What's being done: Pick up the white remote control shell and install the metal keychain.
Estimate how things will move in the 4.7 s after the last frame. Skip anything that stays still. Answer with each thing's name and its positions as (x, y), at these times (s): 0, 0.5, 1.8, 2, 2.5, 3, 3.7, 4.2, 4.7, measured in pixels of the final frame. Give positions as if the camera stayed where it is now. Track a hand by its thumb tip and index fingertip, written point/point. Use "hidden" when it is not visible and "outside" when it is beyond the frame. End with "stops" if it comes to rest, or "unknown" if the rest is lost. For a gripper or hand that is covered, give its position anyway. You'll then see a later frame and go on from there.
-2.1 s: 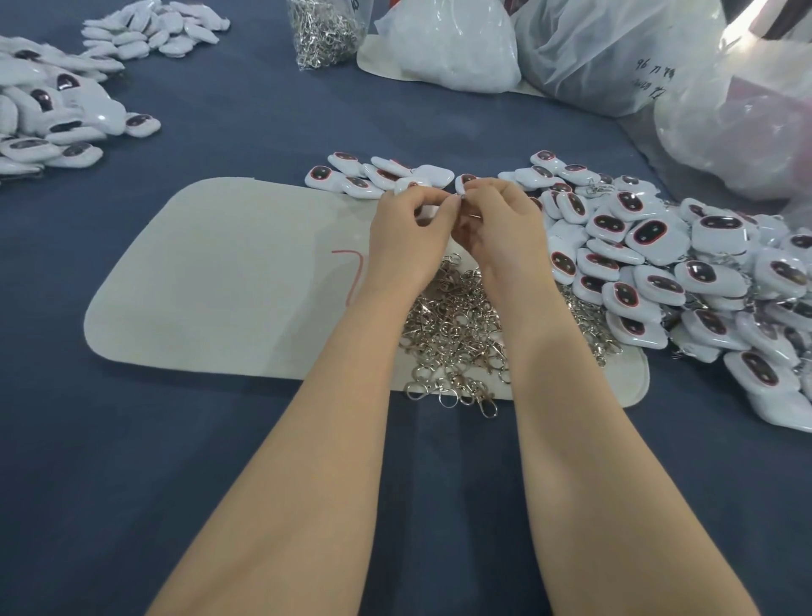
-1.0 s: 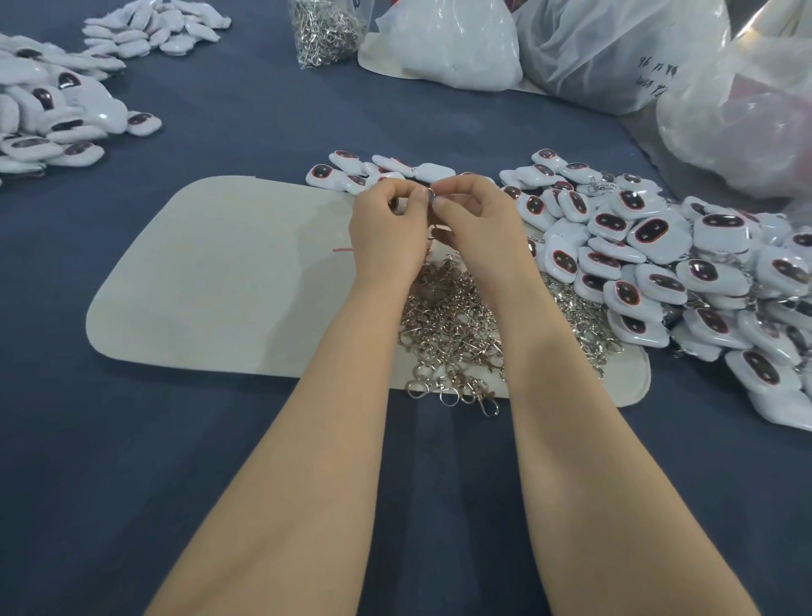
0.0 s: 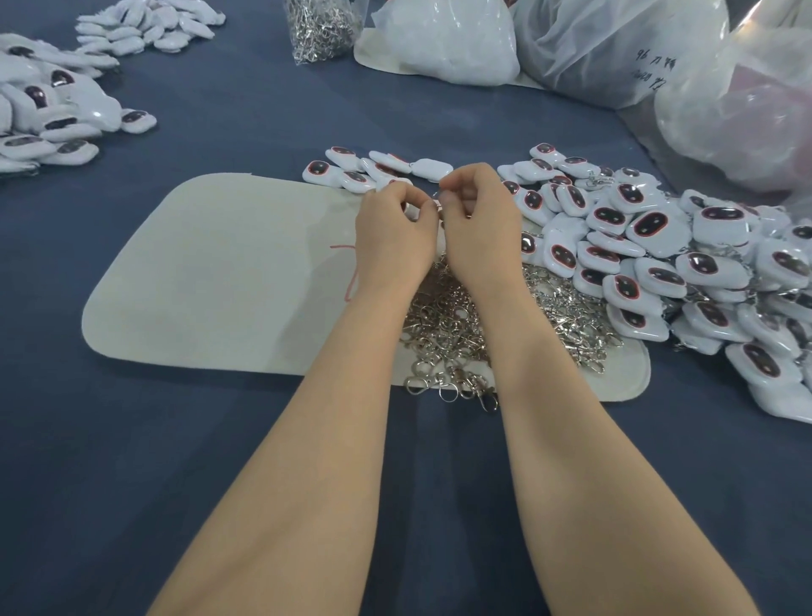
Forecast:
white remote control shell: (400, 194) (398, 196) (398, 196) (406, 198) (420, 196) (419, 195) (418, 195) (432, 198) (411, 178)
metal keychain clasp: (438, 203) (436, 202) (429, 204) (437, 202) (446, 215) (447, 211) (444, 210) (454, 202) (442, 189)
left hand: (426, 203)/(432, 203) (423, 201)/(429, 204) (413, 201)/(424, 205) (422, 198)/(435, 200) (429, 203)/(420, 176) (425, 201)/(416, 173) (426, 201)/(423, 178) (422, 193)/(424, 193) (401, 171)/(406, 158)
right hand: (451, 193)/(440, 183) (440, 200)/(439, 188) (433, 209)/(434, 202) (441, 209)/(442, 200) (460, 210)/(458, 201) (462, 208)/(459, 201) (455, 211)/(447, 205) (468, 178)/(457, 171) (445, 196)/(438, 184)

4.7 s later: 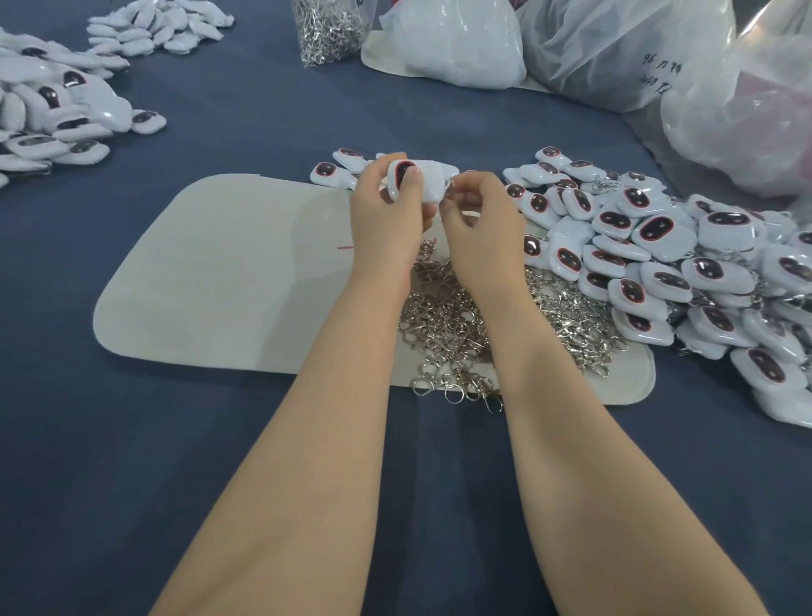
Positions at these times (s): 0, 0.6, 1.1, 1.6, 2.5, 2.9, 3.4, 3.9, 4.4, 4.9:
white remote control shell: (417, 182) (437, 200) (447, 197) (424, 177) (423, 191) (430, 182) (638, 212) (670, 204) stops
metal keychain clasp: (448, 193) (462, 188) (468, 178) (452, 192) (449, 212) (450, 193) (630, 154) hidden hidden hidden
white remote control shell: (475, 180) (475, 180) (475, 180) (475, 180) (475, 180) (475, 180) (475, 180) (475, 178) (476, 177) (415, 198)
left hand: (408, 174)/(413, 162) (430, 195)/(433, 202) (438, 193)/(451, 201) (420, 168)/(418, 150) (415, 182)/(424, 180) (427, 173)/(429, 140) (394, 187)/(391, 171) (403, 193)/(404, 177) (411, 192)/(415, 179) (414, 197)/(416, 188)
right hand: (451, 199)/(444, 187) (473, 182)/(466, 176) (482, 173)/(472, 167) (469, 192)/(456, 192) (465, 187)/(459, 190) (459, 190)/(449, 186) (566, 181)/(533, 172) (456, 189)/(467, 156) (478, 171)/(475, 166) (464, 206)/(442, 186)

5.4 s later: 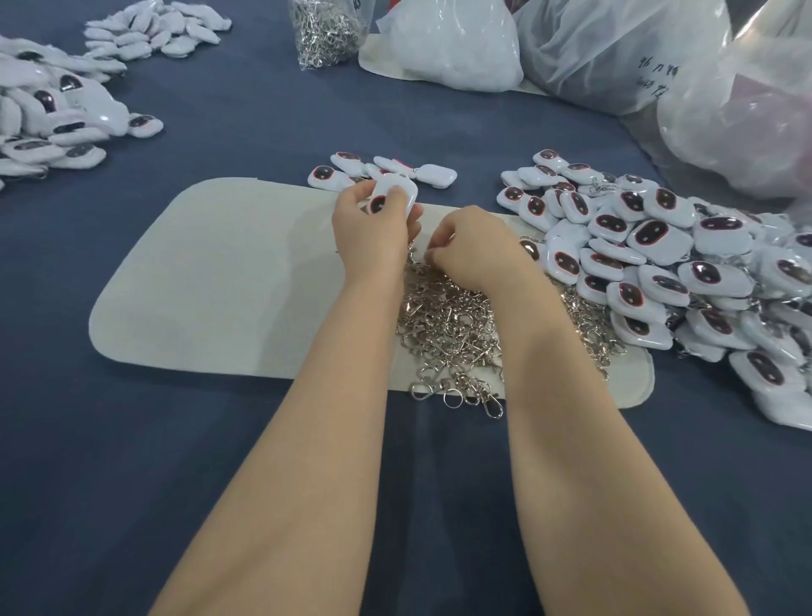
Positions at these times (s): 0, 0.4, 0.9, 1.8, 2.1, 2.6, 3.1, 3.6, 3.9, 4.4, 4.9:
white remote control shell: (392, 196) (393, 195) (398, 199) (406, 187) (414, 184) (400, 194) (396, 189) stops
metal keychain clasp: hidden hidden (449, 184) (463, 169) (464, 175) (432, 185) (440, 194) (438, 189) (434, 191) (433, 192) (437, 213)
left hand: (396, 195)/(380, 183) (399, 200)/(387, 186) (410, 189)/(430, 181) (445, 199)/(448, 199) (457, 204)/(452, 199) (424, 187)/(430, 195) (428, 190)/(437, 197) (419, 189)/(426, 195) (416, 191)/(421, 194) (415, 190)/(422, 193) (423, 200)/(426, 202)
right hand: (430, 246)/(428, 252) (422, 259)/(423, 261) (464, 177)/(448, 175) (456, 181)/(461, 181) (457, 182)/(462, 184) (442, 184)/(429, 183) (449, 186)/(447, 183) (444, 192)/(445, 180) (441, 197)/(440, 187) (437, 200)/(441, 190) (444, 209)/(441, 198)

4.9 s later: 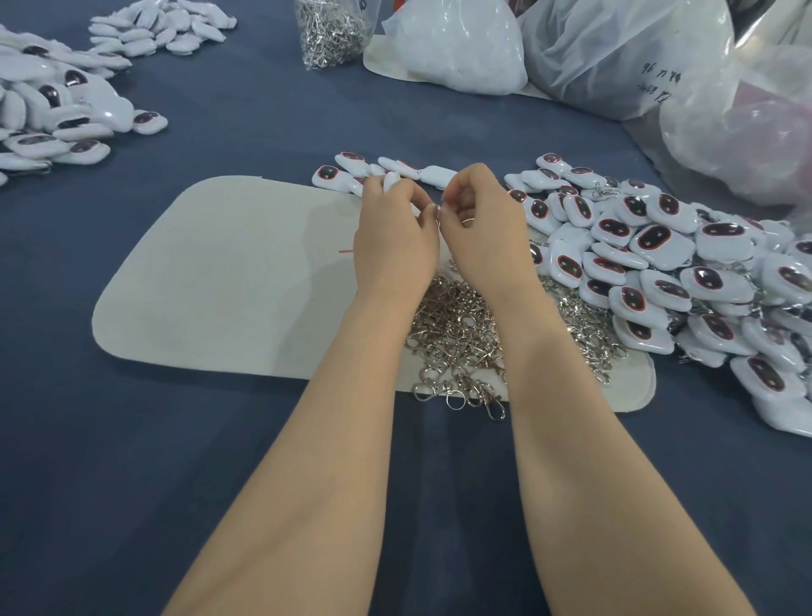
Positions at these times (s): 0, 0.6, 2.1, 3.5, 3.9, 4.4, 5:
white remote control shell: (397, 188) (403, 198) (401, 194) (421, 205) (433, 194) (408, 183) (427, 197)
metal keychain clasp: (440, 215) (440, 190) (435, 207) (445, 214) (448, 206) (434, 203) (445, 190)
left hand: (426, 202)/(429, 204) (429, 187)/(437, 189) (418, 199)/(427, 199) (429, 202)/(431, 192) (432, 192)/(434, 186) (418, 180)/(413, 162) (421, 192)/(427, 193)
right hand: (447, 211)/(445, 200) (440, 193)/(451, 186) (441, 209)/(442, 200) (458, 212)/(449, 204) (458, 178)/(456, 167) (448, 200)/(439, 196) (456, 182)/(452, 177)

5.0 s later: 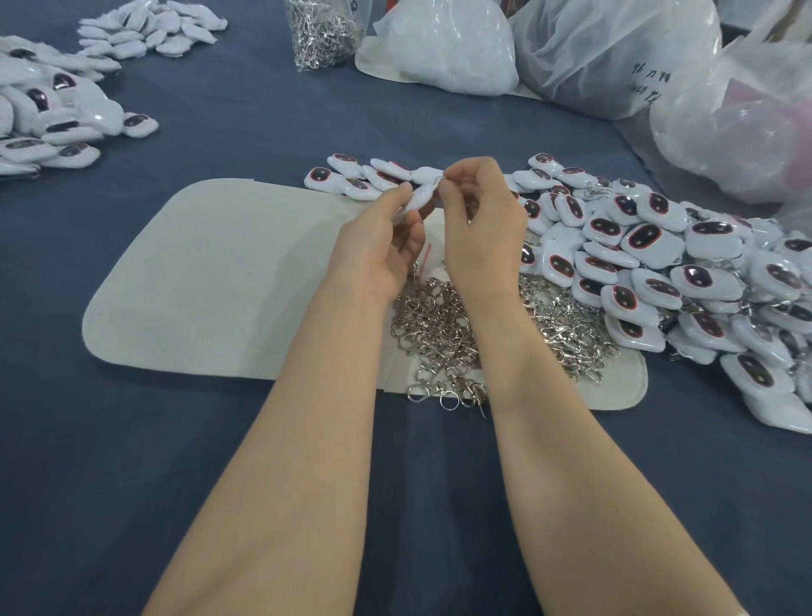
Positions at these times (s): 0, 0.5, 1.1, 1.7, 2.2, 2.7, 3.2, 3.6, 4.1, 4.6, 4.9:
white remote control shell: (420, 198) (399, 195) (393, 193) (408, 198) (410, 179) (411, 195) (402, 175) (419, 173) hidden hidden hidden
metal keychain clasp: (438, 191) (430, 199) (422, 192) (435, 191) (432, 196) (433, 209) (423, 210) (439, 191) hidden hidden hidden
left hand: (414, 193)/(419, 194) (397, 184)/(391, 179) (390, 187)/(391, 190) (405, 189)/(404, 188) (413, 175)/(411, 138) (399, 195)/(404, 197) (401, 162)/(398, 167) (414, 169)/(425, 157) (326, 206)/(338, 191) stops
right hand: (448, 183)/(444, 178) (448, 195)/(441, 202) (429, 199)/(426, 187) (451, 188)/(439, 185) (438, 201)/(429, 201) (442, 179)/(437, 183) (438, 201)/(434, 211) (422, 187)/(417, 189) (528, 188)/(516, 183) (370, 206)/(361, 178) (400, 189)/(397, 170)

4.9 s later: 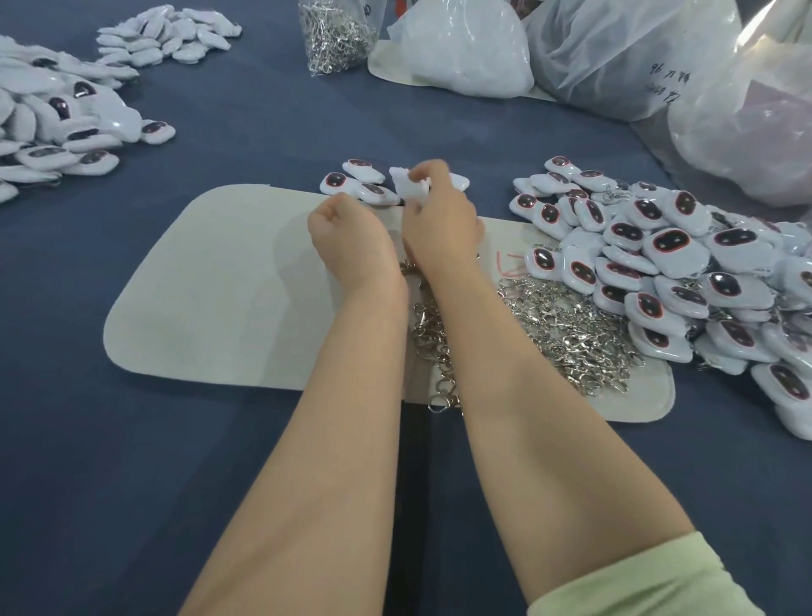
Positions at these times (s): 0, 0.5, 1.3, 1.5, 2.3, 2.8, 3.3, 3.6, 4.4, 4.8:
white remote control shell: (409, 183) (401, 192) (383, 203) (381, 204) (384, 186) (396, 184) (399, 181) (402, 183) (401, 186) (446, 211)
metal keychain clasp: hidden hidden hidden (427, 251) (447, 196) (453, 213) (451, 194) (454, 209) (447, 206) (469, 213)
left hand: (345, 208)/(357, 203) (408, 177)/(423, 189) (380, 206)/(400, 185) (390, 194)/(405, 185) (435, 194)/(439, 199) (441, 199)/(449, 199) (432, 196)/(442, 200) (440, 199)/(449, 204) (432, 201)/(440, 202) (452, 206)/(440, 185)
right hand: (417, 195)/(414, 175) (424, 213)/(409, 203) (409, 263)/(404, 258) (431, 228)/(429, 231) (461, 199)/(450, 188) (460, 195)/(458, 187) (456, 196)/(443, 190) (462, 193)/(464, 184) (454, 205)/(455, 199) (482, 205)/(478, 200)

